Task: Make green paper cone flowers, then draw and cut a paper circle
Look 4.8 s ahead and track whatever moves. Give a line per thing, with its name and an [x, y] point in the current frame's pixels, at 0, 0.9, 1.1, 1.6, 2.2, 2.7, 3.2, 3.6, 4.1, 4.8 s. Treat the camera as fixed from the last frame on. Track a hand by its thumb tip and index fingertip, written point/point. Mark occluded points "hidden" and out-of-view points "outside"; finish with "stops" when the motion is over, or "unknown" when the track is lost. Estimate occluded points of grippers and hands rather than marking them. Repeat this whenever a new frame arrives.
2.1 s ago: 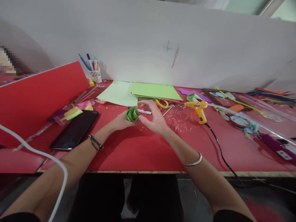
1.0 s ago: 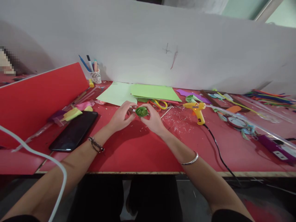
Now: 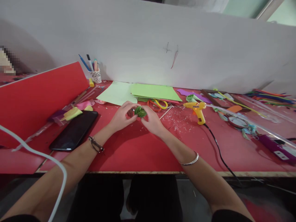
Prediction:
green rolled paper cone: [140, 112] [139, 110] [140, 111] [141, 112] [141, 112] [136, 111] stops
left hand: [137, 115]/[140, 108] [137, 114]/[139, 109] [137, 114]/[140, 110] [137, 113]/[140, 108] [138, 122]/[140, 112] [138, 118]/[139, 104] [134, 117]/[135, 109] [133, 114]/[132, 107] [135, 114]/[133, 108] [140, 117]/[139, 109]
right hand: [143, 118]/[137, 109] [139, 115]/[139, 108] [139, 115]/[139, 110] [142, 117]/[139, 106] [142, 116]/[139, 109] [140, 114]/[139, 111] [136, 118]/[133, 116] [136, 117]/[133, 116] [138, 113]/[137, 114] [137, 115]/[142, 117]

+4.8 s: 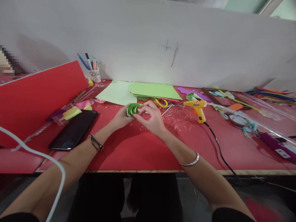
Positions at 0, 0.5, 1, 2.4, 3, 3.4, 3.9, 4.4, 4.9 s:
green rolled paper cone: [133, 110] [135, 113] [136, 115] [133, 107] [132, 105] [133, 112] [132, 115] [133, 118] [135, 114]
left hand: [139, 116]/[139, 108] [138, 119]/[139, 113] [139, 122]/[143, 110] [137, 112]/[136, 106] [137, 112]/[135, 114] [136, 117]/[136, 112] [133, 117]/[134, 115] [134, 119]/[134, 117] [137, 120]/[139, 115]
right hand: [137, 114]/[141, 116] [136, 117]/[134, 109] [135, 119]/[134, 110] [134, 118]/[135, 112] [142, 108]/[143, 97] [138, 114]/[139, 110] [137, 113]/[139, 112] [135, 117]/[138, 114] [138, 114]/[140, 106]

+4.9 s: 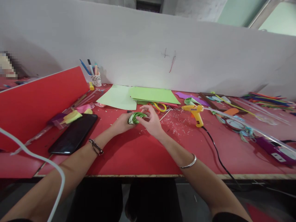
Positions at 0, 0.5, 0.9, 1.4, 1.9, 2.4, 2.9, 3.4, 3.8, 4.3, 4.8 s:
green rolled paper cone: [135, 118] [133, 122] [131, 127] [130, 131] [135, 122] [136, 126] [133, 126] [134, 119] [134, 119] [139, 113] [136, 119]
left hand: [137, 124]/[139, 119] [136, 128]/[135, 127] [135, 135]/[133, 133] [131, 140]/[131, 137] [139, 122]/[139, 119] [137, 122]/[140, 122] [139, 131]/[139, 126] [137, 125]/[137, 119] [138, 126]/[139, 119] [143, 126]/[145, 116] [133, 114]/[134, 113]
right hand: [138, 118]/[140, 110] [137, 120]/[135, 121] [136, 125]/[134, 126] [134, 129]/[130, 131] [139, 121]/[138, 121] [139, 123]/[138, 124] [137, 125]/[138, 125] [134, 125]/[135, 113] [133, 124]/[136, 112] [137, 118]/[137, 114] [132, 126]/[130, 121]

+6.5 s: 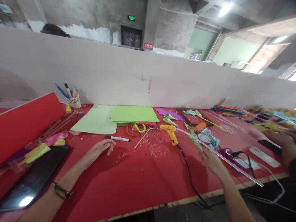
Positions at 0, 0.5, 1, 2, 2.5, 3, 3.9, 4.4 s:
left hand: [111, 143]/[115, 145] [113, 146]/[116, 148] [114, 148]/[117, 149] [115, 148]/[117, 149] [115, 155]/[115, 156] [112, 155]/[113, 155] [110, 154]/[112, 154] [110, 153]/[112, 152]

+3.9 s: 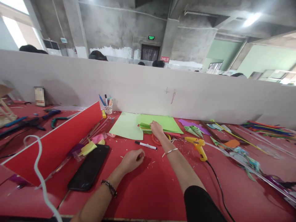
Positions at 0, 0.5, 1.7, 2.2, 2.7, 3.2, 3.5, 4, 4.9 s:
red paper sheet: [175, 134] [175, 134] [175, 134] [175, 134] [175, 134] [175, 134] [172, 130] [159, 114] [163, 99]
bright green paper sheet: [160, 123] [162, 123] [160, 123] [161, 123] [161, 122] [161, 122] [159, 120] [157, 107] [165, 122]
right hand: [152, 126]/[151, 127] [155, 123]/[154, 124] [153, 123]/[152, 123] [152, 128]/[149, 125] [146, 122]/[140, 119] [149, 126]/[148, 126] [159, 125]/[158, 126] [164, 113]/[164, 114] [173, 96]/[172, 97]

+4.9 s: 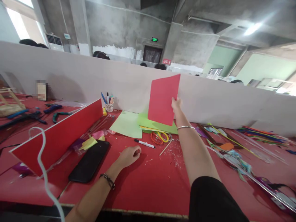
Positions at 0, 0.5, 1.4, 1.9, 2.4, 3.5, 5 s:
red paper sheet: [163, 100] [154, 103] [131, 135] [133, 133] [122, 150] [132, 180] hidden
bright green paper sheet: [155, 123] [155, 123] [155, 123] [155, 123] [155, 123] [155, 123] [166, 124]
left hand: [138, 154]/[140, 154] [136, 141]/[138, 138] [132, 143]/[133, 144] [134, 142]/[132, 143] [107, 163]/[104, 156] [107, 188]/[109, 178] unknown
right hand: [173, 98]/[172, 99] [162, 103]/[161, 98] [150, 130]/[148, 127] [154, 123]/[152, 125] [164, 139]/[163, 139] [174, 175]/[170, 173] [155, 123]/[157, 121]

